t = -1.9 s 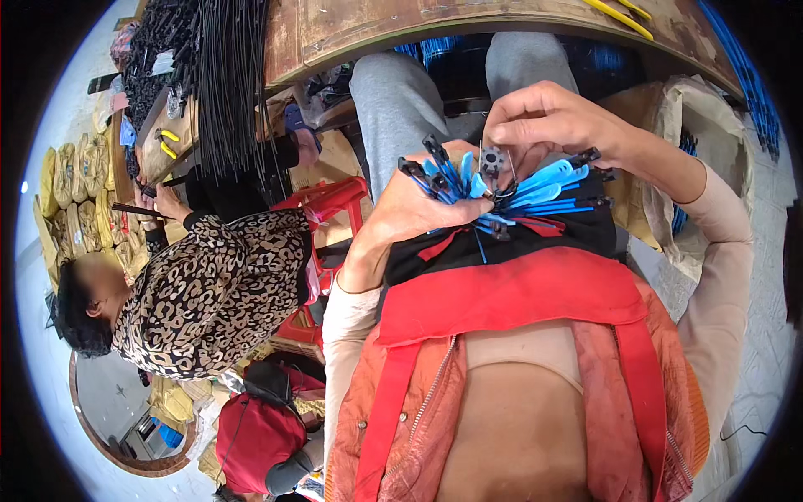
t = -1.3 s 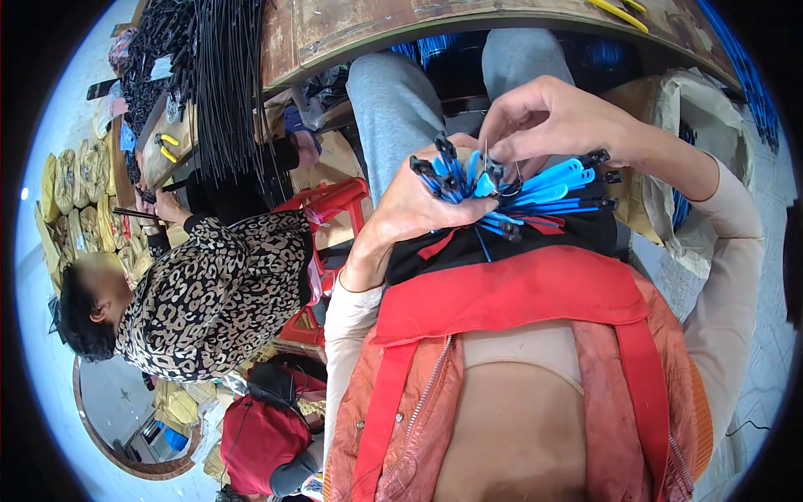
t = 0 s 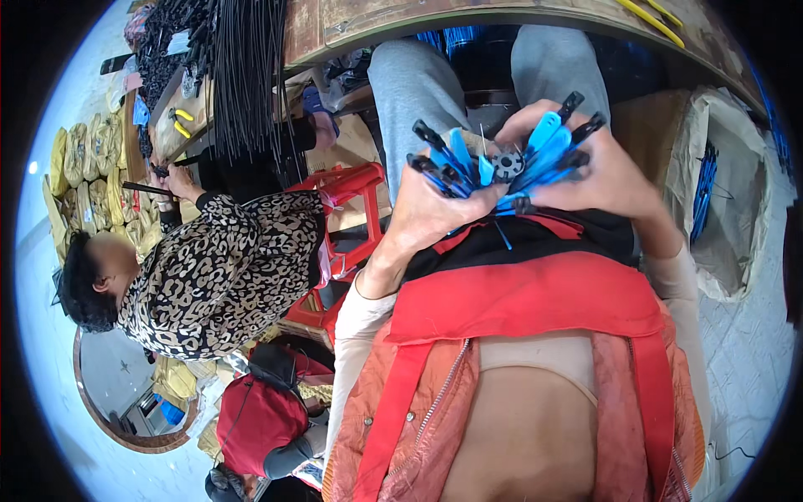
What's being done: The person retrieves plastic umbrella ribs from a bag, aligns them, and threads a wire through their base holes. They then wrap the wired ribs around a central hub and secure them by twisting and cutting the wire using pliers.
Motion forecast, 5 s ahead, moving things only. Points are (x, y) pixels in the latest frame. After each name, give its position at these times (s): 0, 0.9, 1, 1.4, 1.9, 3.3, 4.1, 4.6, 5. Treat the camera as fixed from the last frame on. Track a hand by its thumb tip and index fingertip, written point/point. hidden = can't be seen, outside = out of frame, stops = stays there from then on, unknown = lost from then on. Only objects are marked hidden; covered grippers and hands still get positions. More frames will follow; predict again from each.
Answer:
blue umbrella rib assembly with gray hub: (504, 169) (545, 221) (542, 216) (532, 201) (527, 118) (518, 161) (468, 157) (471, 154) (468, 175)
yellow-handled pliers: (646, 15) (646, 15) (646, 15) (646, 15) (646, 15) (646, 15) (646, 15) (650, 28) (531, 183)
left hand: (502, 195)/(490, 162) (517, 222)/(521, 198) (515, 212)/(515, 189) (498, 193)/(503, 176) (508, 162)/(489, 124) (534, 185)/(519, 153) (493, 164)/(487, 138) (499, 157)/(495, 133) (504, 191)/(496, 156)
right hand: (540, 212)/(506, 147) (554, 244)/(550, 210) (553, 236)/(550, 200) (539, 215)/(532, 177) (526, 113)/(522, 93) (534, 182)/(525, 166) (603, 119)/(602, 108) (642, 28)/(629, 16) (550, 185)/(526, 160)

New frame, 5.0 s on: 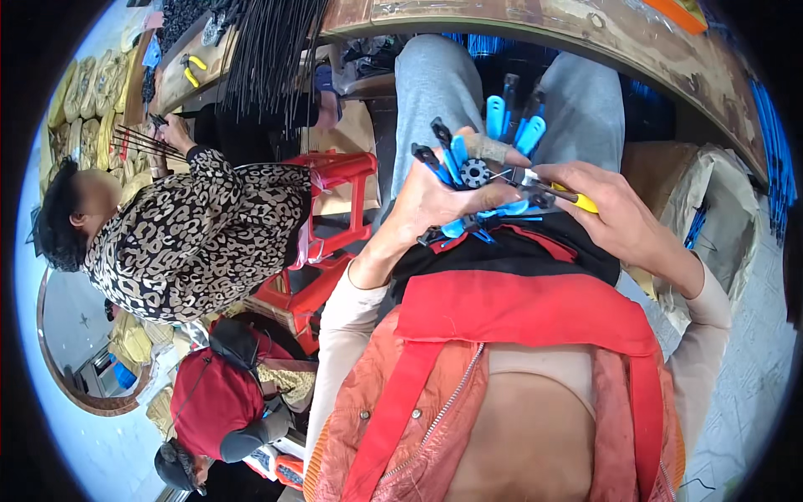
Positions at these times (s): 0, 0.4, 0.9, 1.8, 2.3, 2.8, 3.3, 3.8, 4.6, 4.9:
blue umbrella rib assembly with gray hub: (481, 176) (494, 169) (498, 170) (485, 156) (482, 167) (482, 178) (456, 147) outside (770, 161) (768, 157)
yellow-handled pliers: (552, 191) (553, 189) (563, 198) (565, 186) (559, 191) (559, 207) (543, 163) (640, 29) (683, 55) (683, 55)
left hand: (513, 198)/(511, 163) (530, 194)/(529, 163) (529, 202)/(533, 162) (513, 183)/(524, 149) (517, 197)/(523, 161) (514, 207)/(521, 172) (482, 169)/(488, 136) unknown
right hand: (558, 200)/(539, 172) (570, 200)/(547, 170) (568, 227)/(554, 183) (582, 210)/(576, 173) (562, 210)/(570, 184) (551, 221)/(577, 247) (553, 189)/(559, 165) (633, 43)/(650, 23) (753, 205)/(774, 205) (754, 201)/(778, 207)

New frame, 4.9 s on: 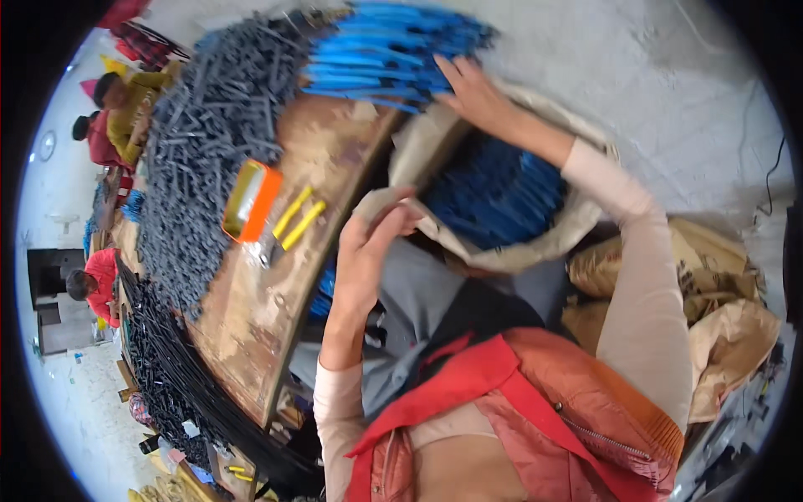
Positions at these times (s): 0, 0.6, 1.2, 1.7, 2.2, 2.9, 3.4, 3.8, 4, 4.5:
left hand: (404, 215)/(412, 197) (503, 352)/(509, 346) (524, 346)/(538, 342) (524, 353)/(524, 346) (426, 407)/(423, 406) (410, 347)/(409, 345) (411, 339)/(409, 334) (416, 334)/(415, 326) (410, 340)/(409, 330) (413, 332)/(412, 319)
right hand: (441, 96)/(438, 57) (586, 353)/(584, 349) (549, 340)/(549, 338) (548, 328)/(557, 329) (414, 388)/(417, 374) (515, 177)/(519, 182) (489, 201)/(490, 185) (511, 157)/(520, 144) (511, 171)/(519, 164) (490, 167)/(495, 161)

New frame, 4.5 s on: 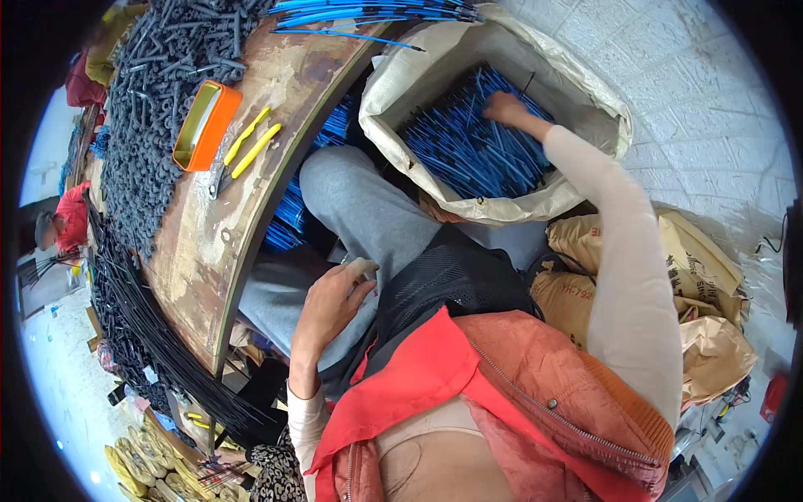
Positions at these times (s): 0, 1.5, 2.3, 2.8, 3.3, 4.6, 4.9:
bunch of loose blue umbrella ribs: hidden (278, 231) (337, 170) (326, 182) (278, 197) (254, 203) (289, 204)
left hand: (371, 283)/(371, 269) (248, 194)/(245, 181) (345, 136)/(338, 105) (294, 164)/(281, 156) (269, 178)/(265, 160) (162, 202)/(155, 176) (297, 186)/(298, 165)
right hand: (483, 113)/(489, 108) (505, 142)/(499, 135) (448, 100)/(454, 86) (382, 157)/(387, 165) (522, 142)/(532, 139) (456, 113)/(463, 118) (490, 136)/(491, 129)

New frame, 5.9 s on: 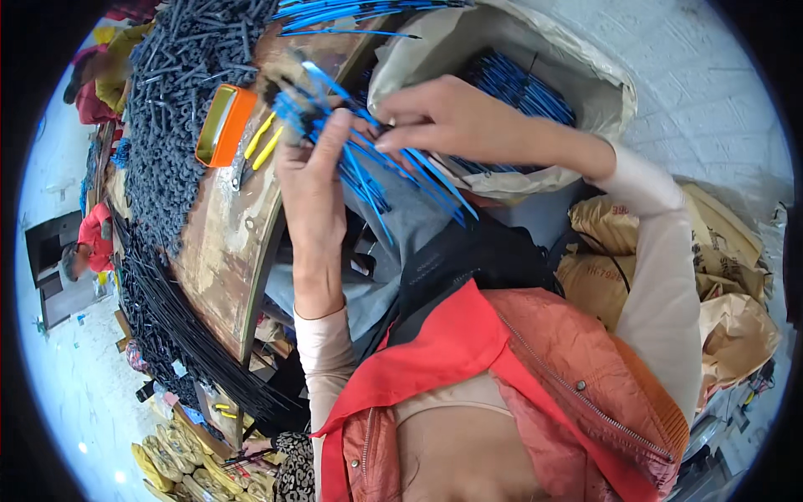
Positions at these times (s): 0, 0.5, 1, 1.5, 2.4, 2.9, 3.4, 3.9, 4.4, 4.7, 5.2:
bunch of loose blue umbrella ribs: (358, 144) (285, 244) (327, 175) (315, 175) (287, 181) (318, 189) (325, 171) (328, 163) (308, 165) (297, 171) (306, 163)
left hand: (345, 118)/(342, 103) (262, 253)/(255, 230) (308, 159)/(310, 140) (300, 151)/(296, 134) (237, 151)/(229, 134) (306, 167)/(304, 149) (331, 166)/(324, 144) (327, 140)/(327, 123) (310, 140)/(313, 132) (283, 136)/(280, 141) (292, 148)/(292, 137)
right hand: (391, 139)/(390, 135) (513, 113)/(515, 109) (521, 115)/(520, 109) (543, 99)/(546, 93) (431, 89)/(441, 106) (512, 136)/(517, 138) (499, 114)/(501, 105) (536, 61)/(534, 62) (331, 130)/(337, 168) (353, 139)/(342, 145) (353, 168)/(347, 176)

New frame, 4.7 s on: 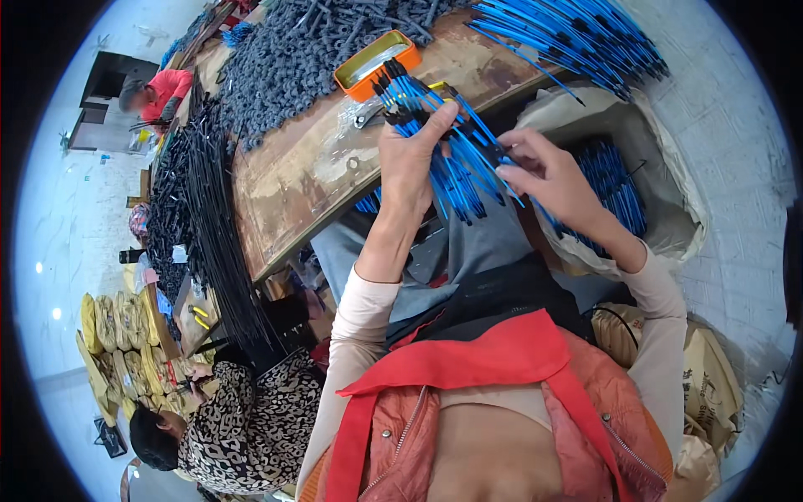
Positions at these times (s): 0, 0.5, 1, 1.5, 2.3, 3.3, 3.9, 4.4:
bunch of loose blue umbrella ribs: (449, 144) (463, 144) (434, 174) (389, 202) (377, 227) (312, 206) (311, 208) (343, 228)
left hand: (460, 110)/(452, 111) (464, 125)/(461, 115) (405, 161)/(406, 133) (366, 202)/(367, 172) (380, 189)/(378, 169) (333, 207)/(330, 189) (324, 211)/(317, 189) (351, 203)/(343, 187)
right hand: (511, 150)/(494, 148) (499, 172)/(485, 175) (570, 162)/(562, 165) (624, 188)/(626, 187) (610, 126)/(586, 134) (364, 73)/(367, 65) (394, 46)/(392, 44) (403, 39)/(399, 40)

